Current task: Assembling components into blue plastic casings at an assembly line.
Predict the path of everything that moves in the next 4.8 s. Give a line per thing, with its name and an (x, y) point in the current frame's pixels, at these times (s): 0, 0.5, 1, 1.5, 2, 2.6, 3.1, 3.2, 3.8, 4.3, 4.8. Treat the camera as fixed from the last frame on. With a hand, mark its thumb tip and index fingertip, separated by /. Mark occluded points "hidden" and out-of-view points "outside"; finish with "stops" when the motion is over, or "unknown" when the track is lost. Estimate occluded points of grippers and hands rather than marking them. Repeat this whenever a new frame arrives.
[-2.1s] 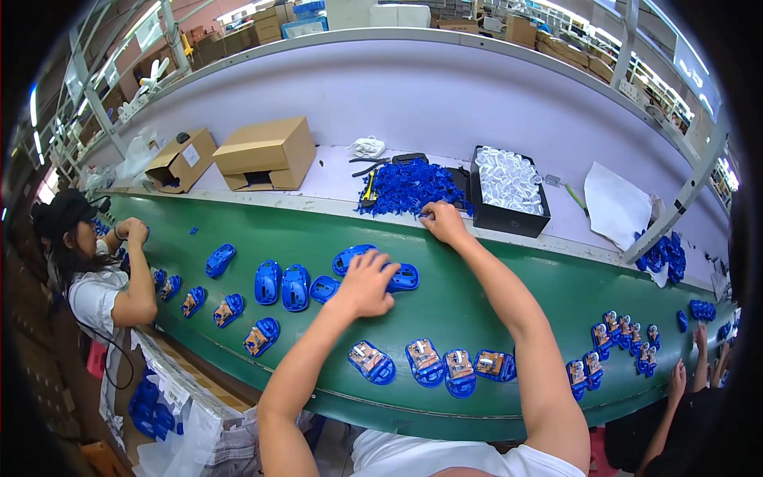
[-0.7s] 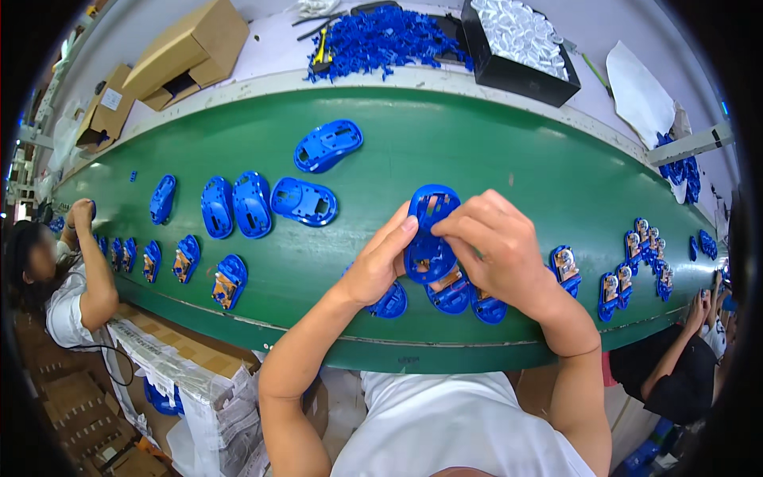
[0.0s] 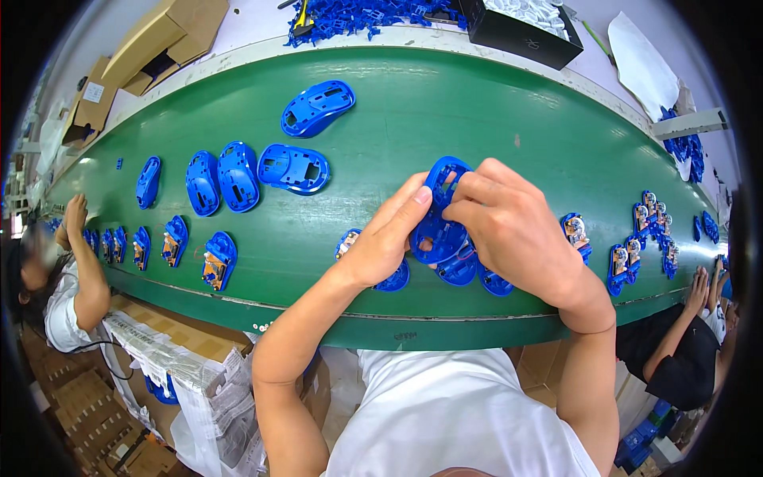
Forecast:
blue mouse top shell: (440, 211) (421, 202) (429, 209) (427, 216) (498, 128) (506, 129) (515, 129) stops
blue mouse top shell: (318, 109) (318, 109) (318, 109) (318, 109) (318, 109) (324, 134) (344, 151) (361, 161) (396, 189) (400, 197) (412, 209)
small blue plastic insert: (440, 212) (417, 194) hidden hidden hidden hidden hidden hidden hidden hidden hidden
small blue plastic insert: hidden hidden hidden hidden hidden (360, 36) (412, 134) (437, 156) (384, 179) hidden hidden
left hand: (426, 192)/(445, 174) (408, 176)/(439, 169) (408, 215)/(416, 180) (403, 222)/(403, 173) (364, 135)/(347, 94) (349, 123)/(318, 112) (345, 137)/(351, 125) (354, 146)/(378, 139) (358, 168)/(413, 165) (382, 197)/(393, 162) (382, 222)/(388, 168)
right hand: (467, 219)/(459, 217) (460, 211)/(438, 195) (428, 217)/(427, 168) (414, 222)/(421, 167) (484, 151)/(483, 98) (372, 38)/(367, 31) (422, 138)/(413, 127) (439, 160)/(431, 145) (420, 194)/(405, 183) (423, 186)/(412, 157) (396, 218)/(389, 162)

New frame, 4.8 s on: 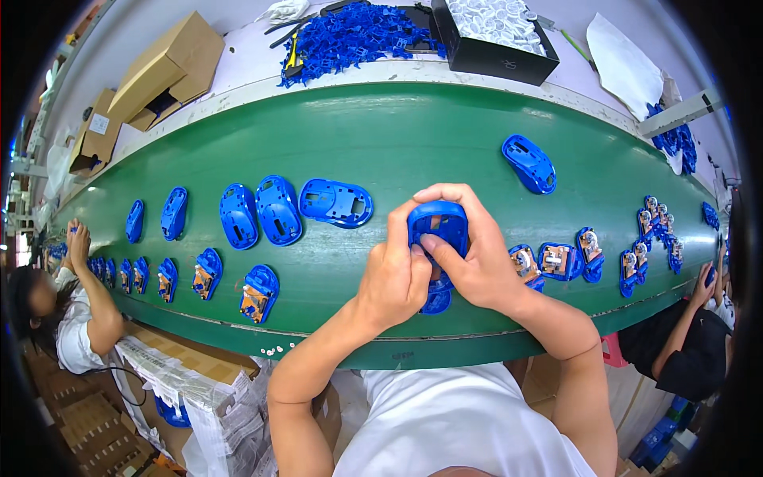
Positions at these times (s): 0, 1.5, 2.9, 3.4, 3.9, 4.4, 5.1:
blue mouse top shell: (438, 236) (506, 157) stops
blue mouse top shell: (335, 203) (385, 191) (372, 172) (418, 211) (414, 215) (436, 227) (430, 230)
small blue plastic insert: hidden hidden (404, 87) (421, 200) hidden hidden hidden
left hand: (413, 250)/(416, 201) (416, 210)/(390, 175) (379, 195)/(361, 147) (407, 213)/(411, 166) (409, 230)/(410, 180) (415, 234)/(422, 190) (404, 238)/(405, 200)
right hand: (428, 246)/(419, 196) (390, 63)/(396, 58) (425, 98)/(425, 92) (437, 206)/(436, 199) (437, 215)/(431, 204) (428, 230)/(424, 182) (421, 237)/(418, 198)

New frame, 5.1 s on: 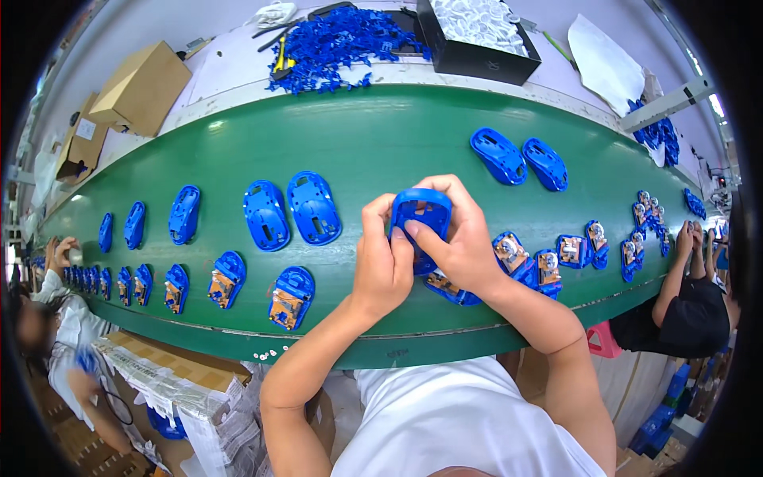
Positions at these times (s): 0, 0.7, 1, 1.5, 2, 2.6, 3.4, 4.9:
blue mouse top shell: (421, 227) (408, 227) (405, 212) (443, 176) stops
blue mouse top shell: (314, 207) (314, 207) (314, 207) (317, 192) (366, 210) (390, 224) (363, 214) (359, 226)
blue mouse base with circuit board: (291, 298) (291, 298) (291, 298) (291, 298) (291, 298) (291, 298) (291, 298) (314, 287)
small blue plastic insert: hidden hidden hidden (360, 87) (420, 120) (397, 217) (406, 194) hidden
left hand: (396, 235)/(395, 199) (391, 232)/(385, 193) (383, 215)/(375, 175) (344, 211)/(330, 175) (368, 210)/(353, 163) (369, 215)/(386, 178) (358, 231)/(352, 176) (332, 308)/(306, 286)
right hand: (413, 234)/(408, 197) (403, 235)/(397, 191) (413, 224)/(397, 164) (373, 97)/(377, 83) (428, 122)/(419, 116) (415, 225)/(410, 222) (427, 204)/(425, 197) (381, 36)/(379, 32)

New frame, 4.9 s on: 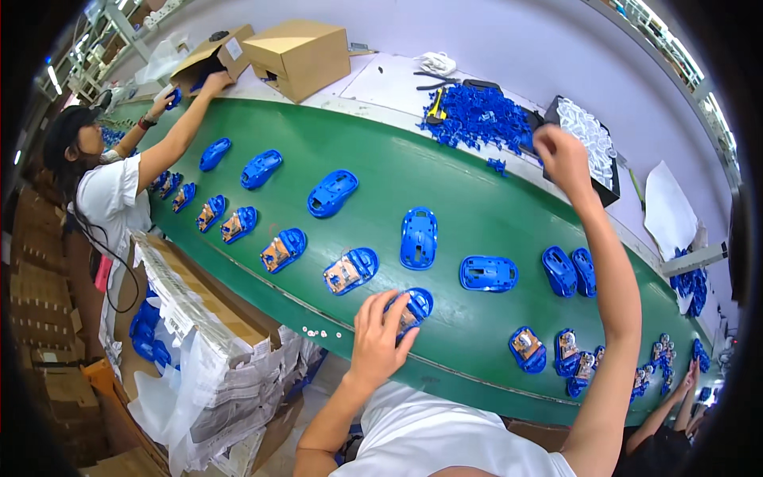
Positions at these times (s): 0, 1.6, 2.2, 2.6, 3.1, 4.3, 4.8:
blue mouse base with circuit board: (410, 309) hidden hidden (408, 318) (431, 330) (495, 341) (497, 341)
blue mouse base with circuit board: (351, 271) (351, 271) (356, 266) (378, 284) (420, 294) (467, 331) (467, 331)
blue mouse base with circuit board: (284, 250) (284, 250) (284, 250) (284, 250) (284, 250) (394, 301) (412, 312)
blue mouse base with circuit board: (240, 223) (240, 223) (240, 223) (321, 266) (354, 275) stops
blue mouse base with circuit board: (211, 212) (211, 212) (268, 233) (301, 244) (326, 265) stops
blue mouse base with circuit board: (185, 197) (185, 197) (218, 203) (272, 229) (319, 230) stops
left hand: (417, 331)/(411, 304) (257, 234)/(218, 223) (243, 196)/(226, 199) (311, 235)/(283, 217) (396, 312)/(410, 296) (379, 330)/(377, 303) (407, 341)/(417, 310)
right hand: (541, 147)/(541, 144) (401, 344)/(371, 303) (373, 327)/(348, 284) (407, 331)/(384, 298) (466, 353)/(450, 334) (513, 355)/(518, 329) (515, 351)/(516, 327)

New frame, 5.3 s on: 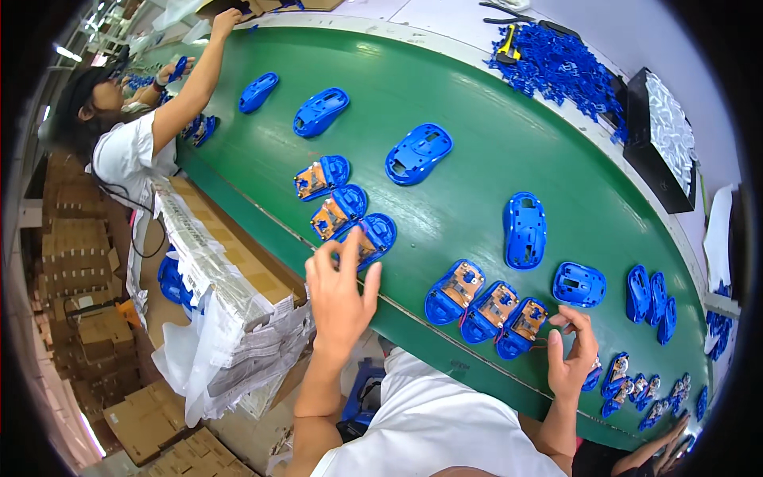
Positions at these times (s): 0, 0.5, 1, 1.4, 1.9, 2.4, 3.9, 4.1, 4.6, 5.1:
blue mouse base with circuit board: (368, 241) (401, 259) (501, 330) stops
blue mouse base with circuit board: (339, 211) (339, 211) (347, 210) (362, 240) (476, 302) stops
blue mouse base with circuit board: (322, 176) (322, 176) (322, 176) (322, 176) (322, 176) (343, 213) (440, 272) stops
white scroll wheel: hidden hidden hidden hidden hidden hidden hidden hidden (629, 267) (593, 366)
left hand: (372, 275)/(374, 240) (391, 282)/(402, 248) (350, 247)/(349, 214) (349, 253)/(353, 235) (336, 218)/(349, 199) (340, 220)/(342, 195) (396, 270)/(406, 251) (400, 276)/(412, 259) (402, 289)/(414, 277) (539, 398)/(560, 388)
right hand: (547, 338)/(557, 310) (555, 333)/(561, 306) (555, 331)/(562, 305) (551, 328)/(558, 302) (553, 325)/(560, 301) (550, 323)/(558, 298) (679, 147)/(677, 150) (653, 196)/(653, 200) (614, 274)/(625, 274) (578, 370)/(594, 357)

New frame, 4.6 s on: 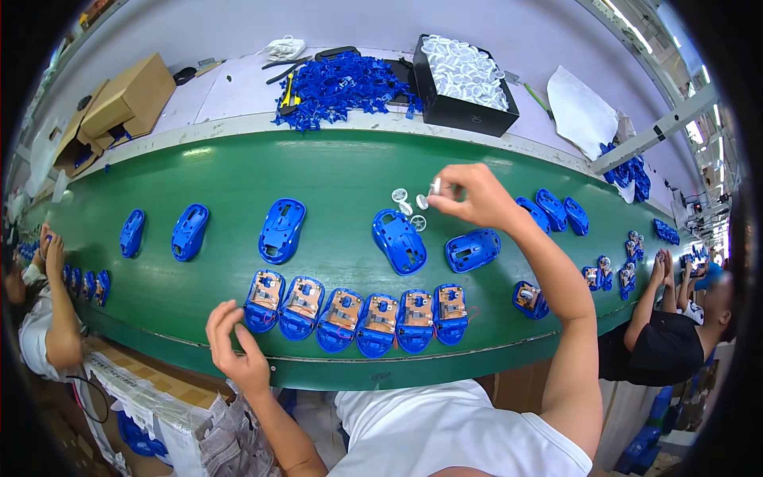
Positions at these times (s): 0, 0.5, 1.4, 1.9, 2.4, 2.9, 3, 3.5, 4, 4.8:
white scroll wheel: (436, 187) (471, 292) (456, 301) (458, 299) (454, 296) (454, 296) (454, 296) hidden hidden hidden
white scroll wheel: (422, 202) (422, 202) (422, 202) (422, 202) (422, 202) (441, 190) (439, 217) (425, 308) (427, 306) hidden
white scroll wheel: (417, 223) (417, 223) (417, 223) (417, 223) (417, 223) (417, 223) (417, 223) (417, 223) (417, 223) (407, 299)
left hand: (242, 328)/(241, 312) (448, 355)/(459, 333) (443, 357)/(453, 332) (443, 360)/(454, 334) (438, 360)/(450, 334) (414, 349)/(420, 324) (408, 353)/(414, 328) (411, 354)/(418, 330) (399, 357)/(406, 334) (395, 357)/(400, 332)
right hand: (436, 205)/(448, 197) (466, 307)/(472, 285) (453, 314)/(452, 295) (461, 314)/(458, 295) (470, 283)/(464, 262) (442, 200)/(438, 189) (439, 231)/(433, 214) (429, 321)/(427, 303) (451, 269)/(442, 251) (410, 312)/(405, 290)

